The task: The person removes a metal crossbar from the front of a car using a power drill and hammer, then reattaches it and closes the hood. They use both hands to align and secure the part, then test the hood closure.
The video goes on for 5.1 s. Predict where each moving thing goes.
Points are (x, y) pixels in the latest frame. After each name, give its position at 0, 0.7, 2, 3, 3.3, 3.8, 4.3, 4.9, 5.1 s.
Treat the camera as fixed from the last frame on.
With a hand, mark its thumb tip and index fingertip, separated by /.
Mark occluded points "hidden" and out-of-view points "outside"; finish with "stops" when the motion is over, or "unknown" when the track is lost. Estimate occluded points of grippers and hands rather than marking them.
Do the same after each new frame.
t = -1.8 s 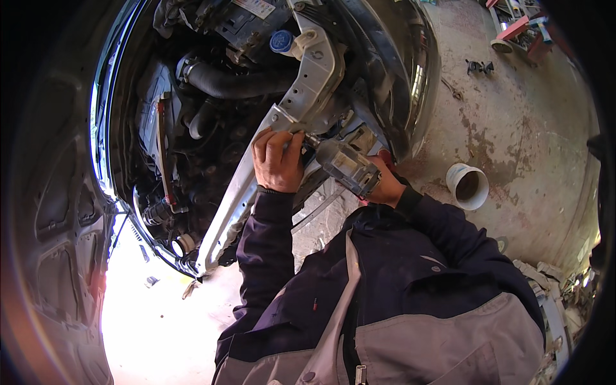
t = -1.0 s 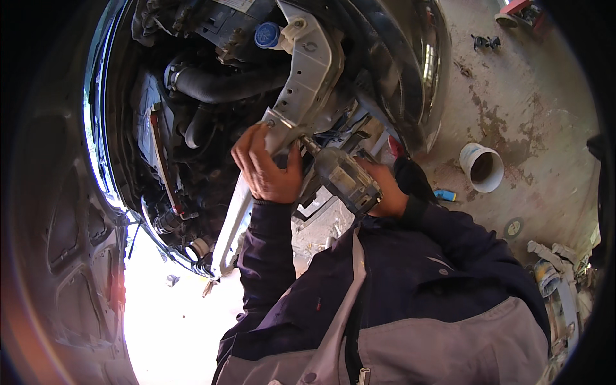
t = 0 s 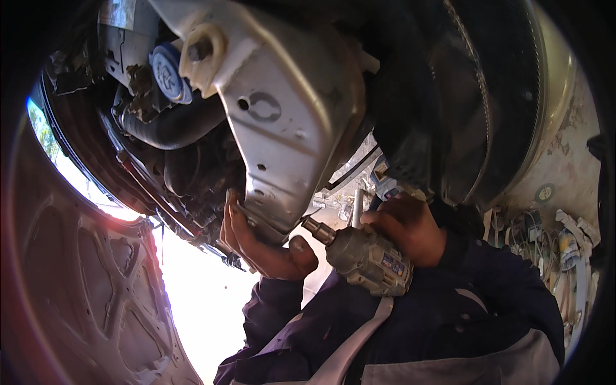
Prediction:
grey cordless impact driver: (369, 260) (369, 260) (372, 257) (370, 256) (370, 256) (374, 244) (386, 211) (429, 270) (364, 359)
left hand: (297, 234)/(229, 202) (319, 240)/(228, 206) (327, 243)/(229, 208) (327, 242)/(228, 208) (324, 243)/(229, 209) (328, 225)/(233, 196) (313, 197)/(235, 193) (236, 223)/(245, 220) (242, 216)/(252, 217)
right hand: (378, 234)/(364, 218) (379, 233)/(365, 217) (381, 230)/(372, 215) (379, 228)/(372, 213) (381, 226)/(373, 212) (383, 213)/(365, 199) (387, 211)/(380, 173) (416, 260)/(415, 247) (375, 318)/(350, 323)

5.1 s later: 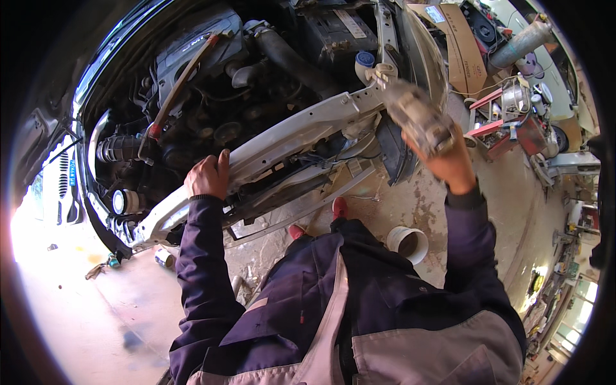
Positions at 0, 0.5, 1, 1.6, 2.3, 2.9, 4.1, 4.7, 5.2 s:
grey cordless impact driver: (418, 117) (356, 31) (353, 28) (314, 38) stops
left hand: (225, 152)/(216, 169) (224, 150)/(220, 167) (232, 146)/(229, 166) (230, 146)/(223, 157) (193, 169)/(193, 178) (194, 171)/(191, 179) (172, 199)/(165, 189) (136, 224)/(137, 217) (141, 222)/(142, 218)
right hand: (402, 141)/(405, 118) (368, 44)/(374, 32) (367, 35)/(372, 17) (223, 140)/(237, 132) (234, 134)/(255, 132) (232, 135)/(254, 134) (235, 139)/(252, 141) (204, 162)/(220, 163) (207, 164)/(216, 160)

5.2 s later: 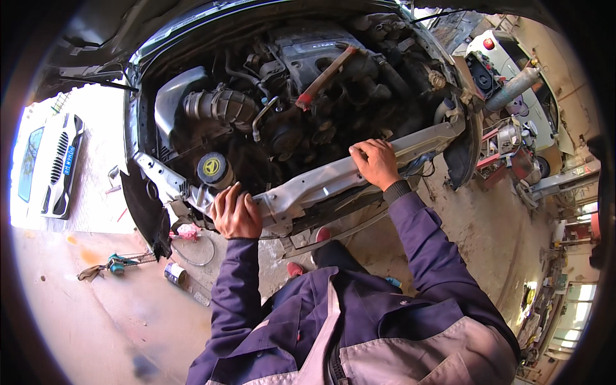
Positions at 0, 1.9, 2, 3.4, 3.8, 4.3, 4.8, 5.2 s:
wooden-handled claw hammer with red tape: (327, 74) (298, 285) (294, 284) (269, 297) (247, 279) outside outside (261, 280)
left hand: (247, 197)/(245, 194) (259, 188)/(250, 185) (259, 187)/(249, 183) (276, 189)/(269, 183) (276, 187)/(271, 178) (274, 187)/(275, 156) (273, 193)/(279, 161) (273, 197)/(281, 168)
right hand: (353, 149)/(356, 149) (287, 287)/(285, 287) (280, 286)/(282, 285) (264, 287)/(268, 289) (240, 274)/(251, 278) (272, 343)/(280, 342) (276, 362)/(282, 360) (254, 268)/(260, 273)

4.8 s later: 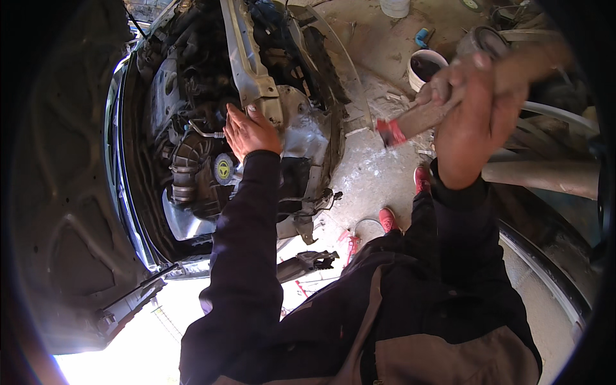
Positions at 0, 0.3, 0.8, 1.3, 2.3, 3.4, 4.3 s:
wooden-handled claw hammer with red tape: (481, 89) (335, 113) (320, 138) (476, 95) (355, 103) (328, 134) (395, 136)
right hand: (436, 80)/(435, 76) (337, 133)/(346, 128) (322, 146)/(329, 140) (438, 78)/(421, 66) (352, 123)/(360, 122) (328, 123)/(328, 134) (388, 126)/(386, 139)

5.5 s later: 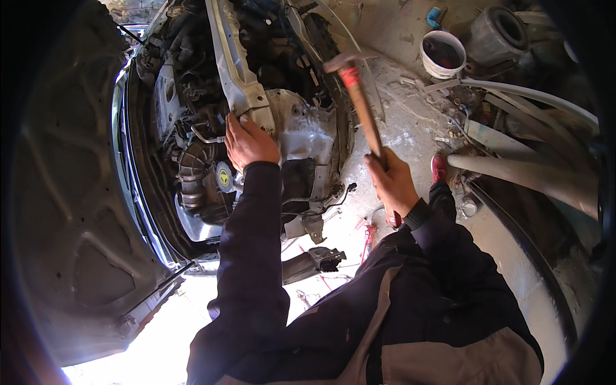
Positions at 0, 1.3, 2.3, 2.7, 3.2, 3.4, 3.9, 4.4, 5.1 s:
wooden-handled claw hammer with red tape: (372, 138) (287, 55) (220, 68) (228, 59) stops
left hand: (245, 118)/(229, 112) (282, 122)/(243, 113) (276, 127)/(246, 138) (272, 127)/(252, 138) (276, 133)/(255, 138) (278, 139)/(257, 138) (283, 137)/(264, 139) (284, 140)/(267, 139) (294, 138)/(276, 141)
right hand: (367, 158)/(369, 164) (261, 60)/(246, 42) (183, 79)/(178, 77) (156, 123)/(159, 126) (141, 160)/(142, 154) (143, 161)/(142, 156) (145, 179)/(145, 172) (144, 177)/(146, 172) (136, 133)/(138, 132)

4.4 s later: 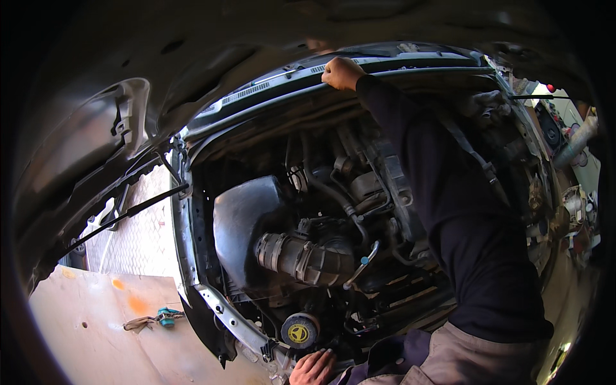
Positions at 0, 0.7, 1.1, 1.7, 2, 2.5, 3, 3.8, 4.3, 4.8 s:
right hand: (322, 77)/(330, 80) (395, 67)/(396, 66) (399, 63)/(401, 62) (411, 57)/(406, 55) (417, 57)/(415, 55) (421, 65)/(424, 64) (421, 61)/(417, 61) (375, 71)/(380, 71) (342, 74)/(349, 75) (322, 79)/(332, 75)

